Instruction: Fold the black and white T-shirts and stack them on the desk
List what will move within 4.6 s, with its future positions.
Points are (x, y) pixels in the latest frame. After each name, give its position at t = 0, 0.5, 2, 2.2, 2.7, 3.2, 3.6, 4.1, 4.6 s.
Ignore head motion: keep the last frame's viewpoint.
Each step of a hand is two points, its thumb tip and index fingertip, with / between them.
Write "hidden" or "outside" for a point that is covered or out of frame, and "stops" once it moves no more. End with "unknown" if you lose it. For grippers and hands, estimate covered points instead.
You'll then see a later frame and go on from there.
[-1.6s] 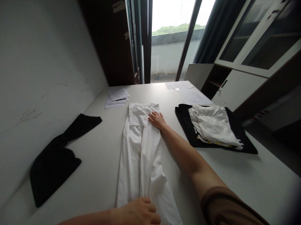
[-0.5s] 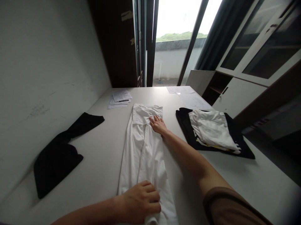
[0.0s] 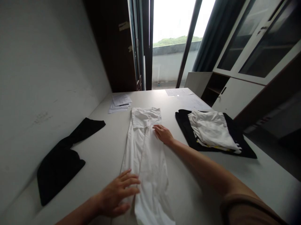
white T-shirt: (146, 156) (146, 156) (142, 172) (142, 172) (142, 146) (143, 138) stops
left hand: (127, 206)/(140, 195) (114, 191)/(127, 187) outside (121, 191)/(127, 196) (128, 123)/(136, 129) (133, 115)/(134, 115) (145, 128)/(145, 123) (138, 127)/(135, 122) (136, 134)/(135, 128)
right hand: (156, 132)/(152, 129) (175, 206)/(161, 195) unknown

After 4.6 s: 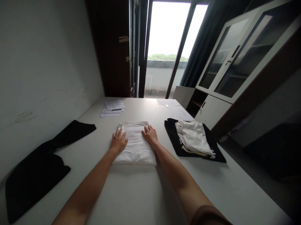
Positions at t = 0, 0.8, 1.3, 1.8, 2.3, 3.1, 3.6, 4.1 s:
white T-shirt: (135, 144) (135, 144) (134, 143) (133, 141) (139, 148) (198, 142) stops
black Nike T-shirt: (41, 161) (41, 161) (41, 161) (41, 161) (41, 161) (41, 161) (41, 161) (49, 156)
left hand: (128, 138)/(128, 133) (148, 167)/(151, 154) (146, 161)/(148, 162) (143, 151)/(141, 154) (151, 165)/(153, 167) (142, 151)/(144, 152) (127, 142)/(128, 141) (78, 139)/(77, 139)
right hand: (143, 131)/(145, 127) (145, 139)/(145, 133) (150, 140)/(149, 136) (154, 133)/(151, 132) (151, 135)/(148, 127) (205, 126)/(208, 123) (190, 130)/(191, 127) (173, 134)/(173, 132)

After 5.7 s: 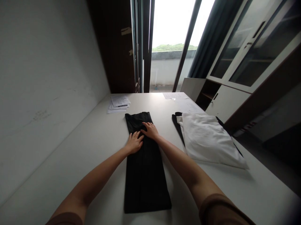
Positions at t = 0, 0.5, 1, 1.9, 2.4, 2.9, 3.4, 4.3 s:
black Nike T-shirt: (145, 156) (144, 156) (147, 155) (143, 145) (143, 148) (140, 152) (135, 159) (132, 159)
left hand: (143, 142)/(144, 136) (141, 140)/(141, 134) (149, 127)/(146, 124) (109, 122)/(109, 120) (138, 152)/(139, 152) (120, 163)/(107, 162) (108, 158)/(93, 169) (106, 187)/(101, 192)
right hand: (142, 129)/(143, 123) (161, 118)/(158, 121) (167, 121)/(166, 122) (155, 129)/(156, 127) (159, 153)/(162, 156) (167, 172)/(175, 174) (162, 209)/(164, 200) (157, 131)/(155, 127)

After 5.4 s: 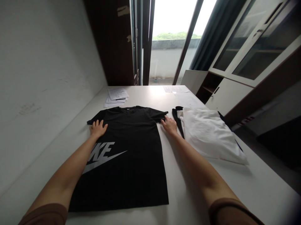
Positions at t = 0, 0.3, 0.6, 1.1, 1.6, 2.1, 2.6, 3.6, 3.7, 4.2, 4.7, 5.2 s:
black Nike T-shirt: (127, 153) (125, 151) (127, 152) (133, 154) (134, 153) (135, 153) (137, 153) (142, 155) (141, 155) (144, 155) (148, 154) (149, 154)
left hand: (106, 124)/(102, 121) (95, 122)/(89, 121) (106, 125)/(106, 120) (115, 122)/(113, 119) (106, 121)/(104, 119) (100, 114)/(99, 114) (125, 107)/(127, 105) (123, 156)/(121, 151) (118, 158)/(117, 156) (125, 149)/(120, 153) (148, 153)/(145, 156) (140, 146)/(139, 136)
right hand: (162, 120)/(165, 116) (162, 119)/(164, 115) (152, 121)/(151, 118) (151, 126)/(150, 123) (157, 126)/(157, 123) (156, 125)/(157, 123) (154, 126)/(154, 124) (142, 117)/(146, 114) (142, 117)/(145, 115) (143, 108)/(143, 107) (150, 108)/(149, 105) (152, 110)/(151, 108)

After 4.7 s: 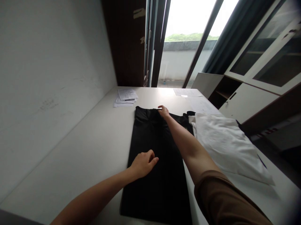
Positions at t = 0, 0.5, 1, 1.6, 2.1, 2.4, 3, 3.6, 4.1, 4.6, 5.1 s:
black Nike T-shirt: (157, 159) (157, 159) (157, 157) (157, 157) (153, 153) (154, 156) (154, 153) (145, 154) (144, 155) (146, 155) (147, 155)
left hand: (157, 158)/(154, 160) (148, 150)/(148, 139) (152, 154)/(151, 141) (153, 157)/(154, 143) (147, 153)/(149, 141) (150, 153)/(152, 144) (155, 127)/(154, 120) (145, 119)/(146, 117) (155, 136)/(154, 134) (150, 140)/(150, 139) (158, 149)/(162, 147)
right hand: (159, 110)/(158, 108) (162, 113)/(161, 111) (138, 116)/(136, 114) (147, 112)/(148, 110) (173, 120)/(179, 118) (175, 120)/(177, 117) (172, 112)/(173, 113) (144, 107)/(145, 109) (139, 113)/(138, 116) (156, 111)/(158, 110) (153, 114)/(153, 110)

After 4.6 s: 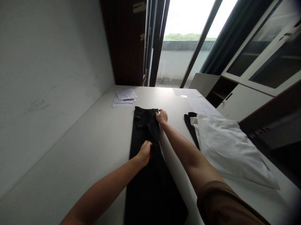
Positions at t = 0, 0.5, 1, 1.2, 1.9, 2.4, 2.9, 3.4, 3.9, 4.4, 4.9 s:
black Nike T-shirt: (149, 161) (150, 162) (149, 160) (148, 159) (146, 158) (147, 161) (148, 159) (152, 158) (156, 158) (156, 158) (156, 154)
left hand: (152, 143)/(153, 142) (161, 154)/(165, 152) (157, 198)/(162, 195) (161, 211)/(170, 204) outside/(164, 215) outside outside outside/(178, 202) (149, 181)/(166, 173) (171, 219)/(179, 192) (165, 207)/(165, 203)
right hand: (157, 112)/(159, 111) (153, 115)/(154, 111) (155, 116)/(153, 114) (155, 115)/(154, 114) (149, 125)/(147, 122) (136, 124)/(135, 119) (139, 116)/(141, 113) (152, 115)/(153, 113) (161, 121)/(163, 117) (165, 120)/(165, 116) (165, 129)/(162, 125)

